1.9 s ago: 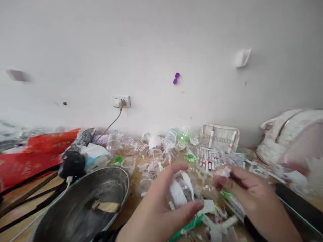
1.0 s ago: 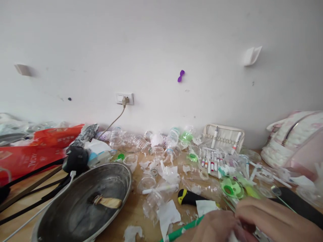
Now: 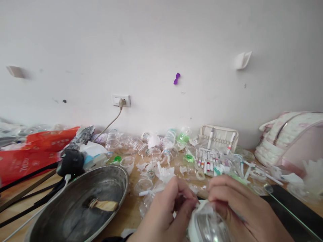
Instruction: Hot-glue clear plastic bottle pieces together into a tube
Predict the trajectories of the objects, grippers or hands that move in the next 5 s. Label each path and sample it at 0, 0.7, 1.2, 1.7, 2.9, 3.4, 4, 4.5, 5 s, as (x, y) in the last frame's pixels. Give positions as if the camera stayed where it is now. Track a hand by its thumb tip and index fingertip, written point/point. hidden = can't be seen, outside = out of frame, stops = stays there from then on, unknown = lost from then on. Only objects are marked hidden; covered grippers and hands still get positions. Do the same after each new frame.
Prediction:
clear plastic bottle top with white tissue: (208, 225) (209, 228) (203, 203) (204, 214) (159, 164) (172, 160) (198, 211) (210, 221) (214, 222)
left hand: (191, 199)/(191, 206) (202, 222)/(196, 224) (178, 186)/(178, 201) (186, 197)/(185, 209) (160, 170)/(152, 171) (167, 171)/(162, 152) (193, 228)/(193, 181) (212, 236)/(201, 183) outside/(205, 203)

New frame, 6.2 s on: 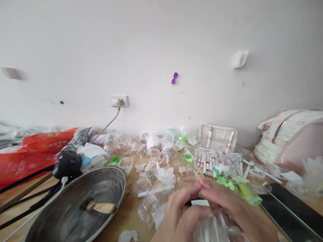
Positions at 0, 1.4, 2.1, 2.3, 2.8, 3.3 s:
clear plastic bottle top with white tissue: (217, 229) (197, 192) (197, 192) (197, 191) (215, 169) (212, 172)
clear plastic bottle cylinder section: (149, 208) (149, 208) (160, 197) (162, 196) (193, 191) (197, 198)
left hand: outside/(209, 212) (196, 216)/(185, 177) (154, 216)/(154, 181) (158, 219)/(157, 189) (188, 214)/(188, 175) (193, 221)/(195, 187)
right hand: (220, 213)/(203, 194) (219, 198)/(206, 174) (197, 199)/(192, 180) (195, 199)/(191, 178) (219, 168)/(208, 154) (217, 170)/(202, 162)

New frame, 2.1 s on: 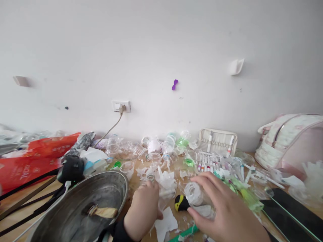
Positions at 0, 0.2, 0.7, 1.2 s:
clear plastic bottle top with white tissue: (197, 195) (196, 194) (213, 172) (211, 176)
clear plastic bottle cylinder section: (160, 202) (163, 200) (192, 194) (197, 201)
left hand: (155, 221)/(155, 186) (159, 223)/(158, 193) (188, 217)/(187, 179) (193, 224)/(195, 190)
right hand: (197, 203)/(192, 183) (195, 202)/(191, 182) (217, 171)/(207, 158) (215, 174)/(202, 166)

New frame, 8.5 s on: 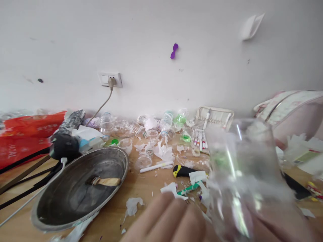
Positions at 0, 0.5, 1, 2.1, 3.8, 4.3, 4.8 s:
clear plastic bottle top with white tissue: hidden hidden (224, 170) (204, 183) (166, 180) (163, 179) (161, 181)
clear plastic bottle cylinder section: hidden hidden (218, 130) (184, 155) (167, 219) (163, 221) (157, 226)
white hot glue gun with red trigger: hidden (206, 217) (206, 217) (206, 217) (206, 217) (209, 208) (212, 204)

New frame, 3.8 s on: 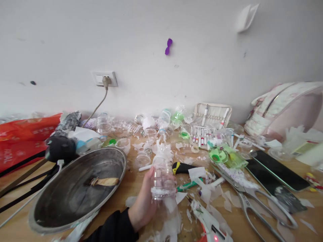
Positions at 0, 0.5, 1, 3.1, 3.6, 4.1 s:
clear plastic bottle top with white tissue: (164, 177) (161, 176) (159, 179) (192, 186) (194, 191) (194, 190)
clear plastic bottle cylinder section: (166, 215) (162, 217) (157, 223) (181, 195) (184, 202) (181, 203)
white hot glue gun with red trigger: (209, 225) (210, 212) (210, 200) hidden hidden (222, 172)
left hand: (155, 166)/(170, 176) (153, 167)/(170, 179) (150, 169)/(174, 176) (189, 208)/(189, 179) (187, 219)/(184, 183) (183, 232)/(182, 185)

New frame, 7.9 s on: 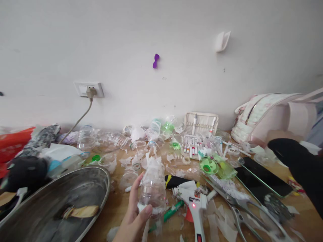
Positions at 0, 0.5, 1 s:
clear plastic bottle cylinder section: (153, 225) (153, 228) (149, 232)

